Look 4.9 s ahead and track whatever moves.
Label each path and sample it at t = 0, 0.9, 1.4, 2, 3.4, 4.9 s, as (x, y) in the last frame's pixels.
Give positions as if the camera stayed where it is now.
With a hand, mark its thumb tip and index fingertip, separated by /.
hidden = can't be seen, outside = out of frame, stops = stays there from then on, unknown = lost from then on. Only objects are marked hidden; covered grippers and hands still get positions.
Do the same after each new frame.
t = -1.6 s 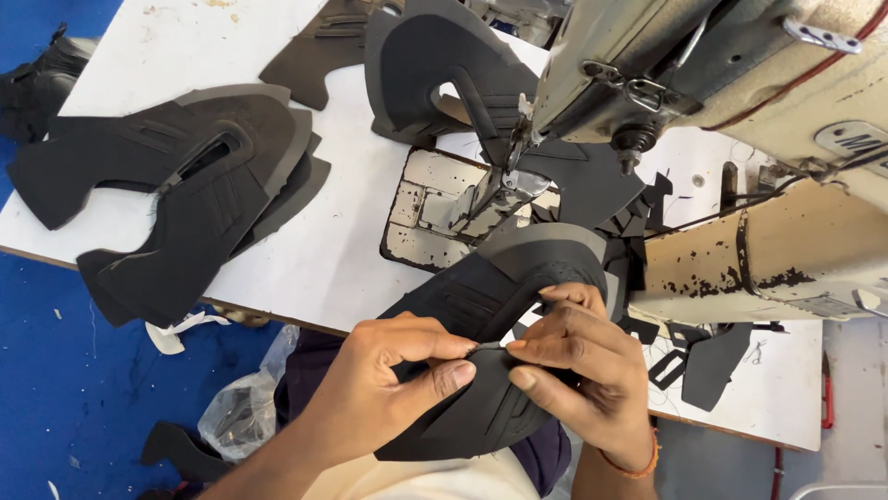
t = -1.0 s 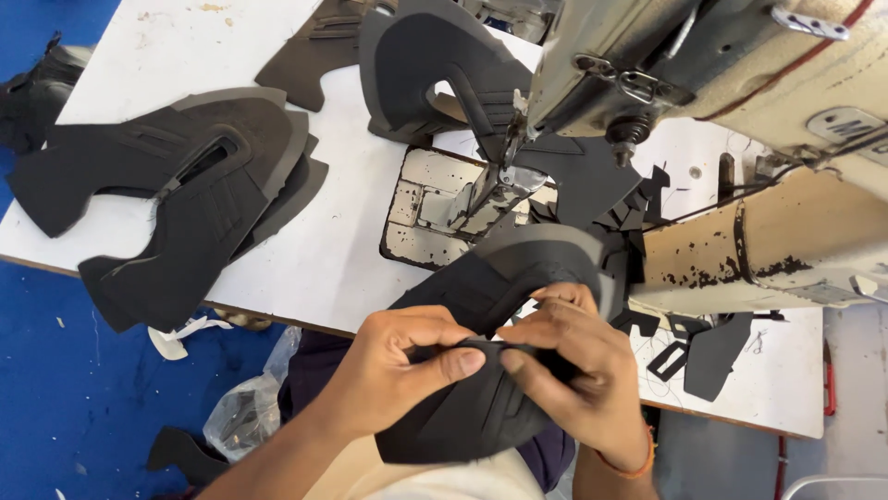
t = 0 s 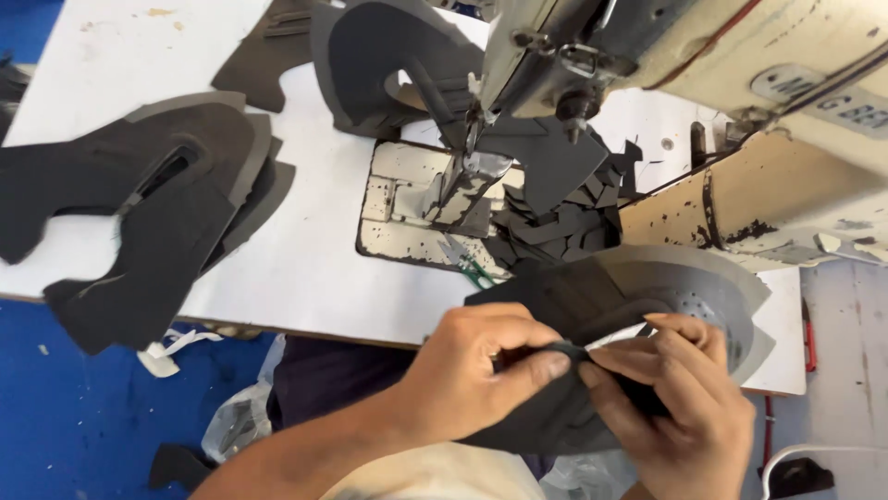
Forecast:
black shoe upper with grey rim: (604, 333) (473, 213) (466, 222) (478, 216) (466, 206) (458, 168)
black shoe upper with grey rim: (402, 76) (402, 76) (401, 110) (476, 28) stops
left hand: (559, 364)/(557, 348) (464, 165)/(465, 169) (468, 176)/(467, 177) (465, 173)/(455, 174) (468, 161)/(462, 161) (476, 147)/(479, 128)
right hand: (587, 364)/(608, 353) (494, 184)/(491, 157) (502, 190)/(500, 161) (712, 211)/(715, 197) (471, 216)/(495, 185) (493, 174)/(502, 153)

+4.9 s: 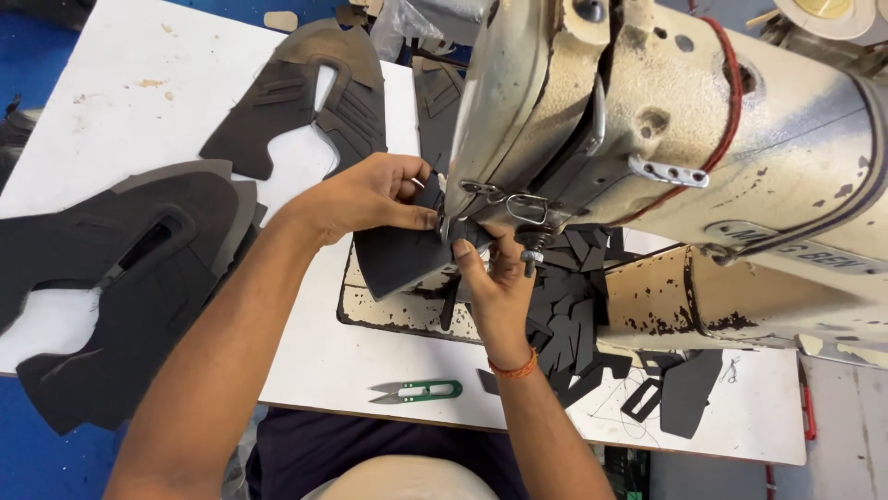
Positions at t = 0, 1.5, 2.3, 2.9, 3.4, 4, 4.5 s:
black shoe upper with grey rim: (423, 243) (430, 186) (436, 221) (402, 295) (408, 294) (394, 303) (389, 283)
green thread snips: (420, 392) (420, 392) (428, 394) (466, 352) stops
left hand: (439, 226)/(443, 203) (439, 214)/(427, 216) (453, 133)/(475, 115) (438, 243)/(424, 245) (435, 244)/(432, 250) (429, 260)/(422, 243) (431, 226)/(429, 201)
right hand: (460, 246)/(469, 225) (457, 278)/(479, 231) (439, 405)/(444, 384) (468, 281)/(469, 244) (466, 279)/(459, 250) (472, 279)/(470, 260) (463, 281)/(470, 249)

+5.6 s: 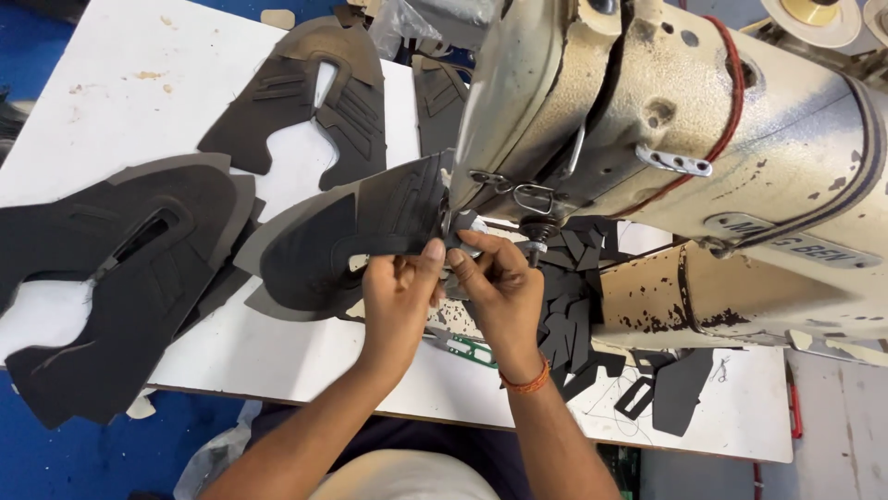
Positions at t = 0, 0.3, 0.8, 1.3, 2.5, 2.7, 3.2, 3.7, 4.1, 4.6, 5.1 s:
black shoe upper with grey rim: (354, 236) (359, 165) (375, 139) (376, 133) (384, 181) stops
black shoe upper with grey rim: (118, 264) (118, 264) (118, 264) (118, 264) (118, 264) (102, 277) (73, 236) (383, 387) (334, 344) (458, 365) (469, 366)
left hand: (437, 247)/(438, 253) (416, 202)/(419, 219) (430, 182)/(435, 182) (439, 182)/(450, 183) (344, 230)/(339, 217) (212, 253)/(160, 219) (158, 242)/(56, 187) (350, 405)/(352, 358) (305, 404)/(313, 381) (414, 384)/(411, 366) (443, 419)/(456, 386)
right hand: (453, 258)/(460, 237) (479, 272)/(487, 248) (493, 279)/(459, 234) (718, 306)/(774, 319) (463, 360)/(475, 337) (463, 358)/(477, 338) (460, 379)/(465, 367) (436, 416)/(426, 384) (571, 320)/(589, 306) (507, 427)/(553, 364) (479, 429)/(520, 371)

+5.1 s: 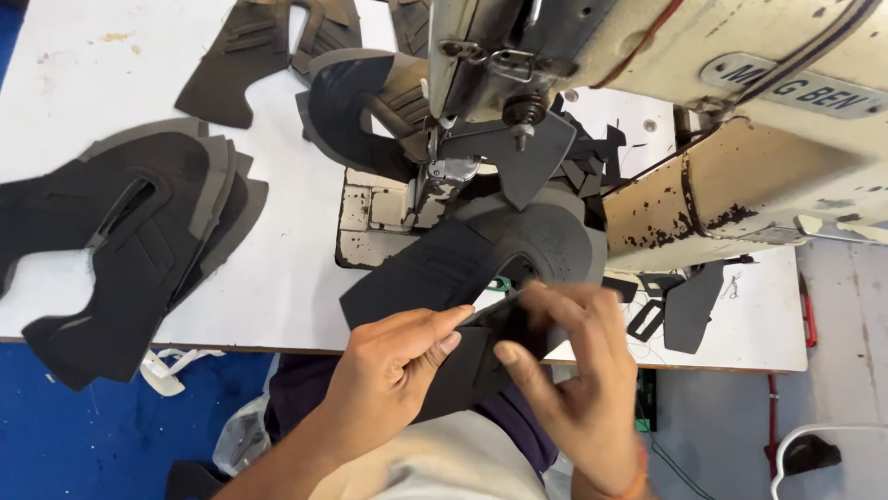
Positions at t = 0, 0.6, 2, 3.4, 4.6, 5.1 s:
black shoe upper with grey rim: (479, 285) (490, 304) (496, 344) (427, 254) (433, 242) (451, 220)
small black trim strip: (493, 354) (479, 370) (468, 414) (427, 237) (428, 222) (421, 225)
left hand: (458, 341)/(468, 308) (464, 347)/(466, 322) (465, 384)/(470, 376) (433, 184)/(431, 184) (432, 171)/(432, 173) (429, 183)/(427, 177)
right hand: (494, 342)/(529, 278) (489, 351)/(504, 336) (508, 399)/(514, 332) (456, 194)/(449, 160) (461, 191)/(461, 160) (644, 215)/(654, 178)

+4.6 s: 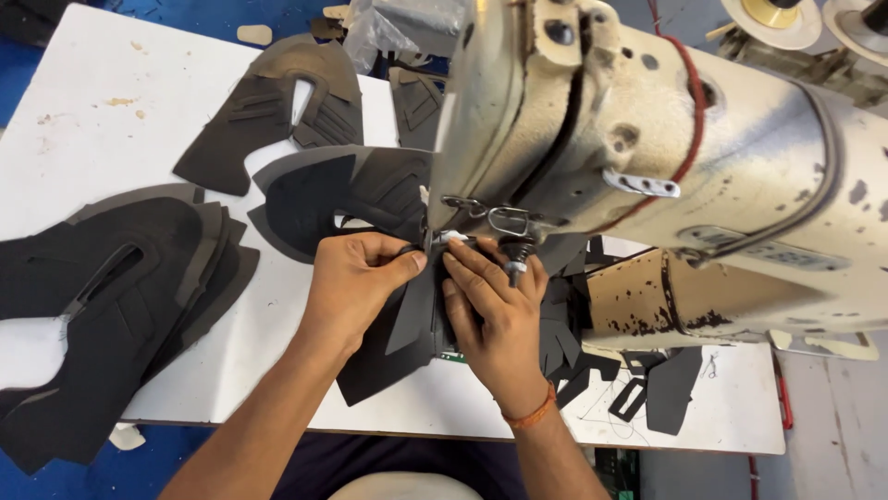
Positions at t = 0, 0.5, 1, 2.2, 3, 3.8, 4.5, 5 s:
black shoe upper with grey rim: (416, 326) (435, 303) (436, 293) (421, 302) (426, 270) (407, 249) (421, 218) (414, 197)
small black trim strip: (412, 312) (406, 311) (413, 297) (415, 302) (414, 250) (413, 212) (396, 213) (395, 188)
left hand: (420, 259)/(420, 259) (416, 271)/(414, 263) (416, 261)/(413, 256) (418, 271)/(410, 266) (418, 268)/(418, 250) (420, 225)/(424, 206) (426, 246)/(409, 233) (416, 220)/(404, 210)
right hand: (447, 287)/(448, 259) (620, 329)/(629, 299) (629, 286)/(660, 262) (426, 320)/(440, 293) (437, 287)/(449, 255) (453, 247)/(462, 227) (438, 314)/(461, 266) (439, 283)/(457, 240)

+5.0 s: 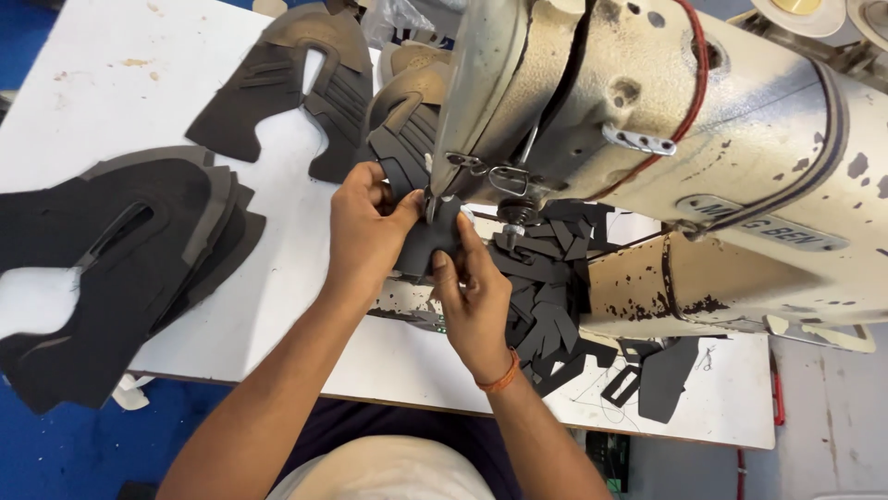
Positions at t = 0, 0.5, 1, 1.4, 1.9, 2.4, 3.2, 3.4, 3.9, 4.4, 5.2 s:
black shoe upper with grey rim: (416, 167) (422, 167) (316, 257) (372, 295) (382, 284) (378, 273) (372, 248) (349, 232) (336, 173) (379, 129) (362, 120)
left hand: (417, 190)/(406, 179) (428, 189)/(410, 174) (382, 304)/(403, 311) (413, 228)/(387, 192) (420, 216)/(419, 217) (415, 205)/(399, 202) (427, 169)/(419, 147) (437, 278)/(427, 271) (419, 208)/(427, 211) (432, 197)/(433, 205) (421, 190)/(427, 192)
right hand: (438, 255)/(458, 213) (440, 256)/(465, 213) (471, 261)/(477, 232) (440, 274)/(446, 242) (449, 255)/(451, 223) (444, 261)/(449, 232) (447, 239)/(447, 231) (448, 237)/(448, 226) (438, 247)/(443, 232) (402, 297)/(439, 236) (721, 309)/(775, 324)

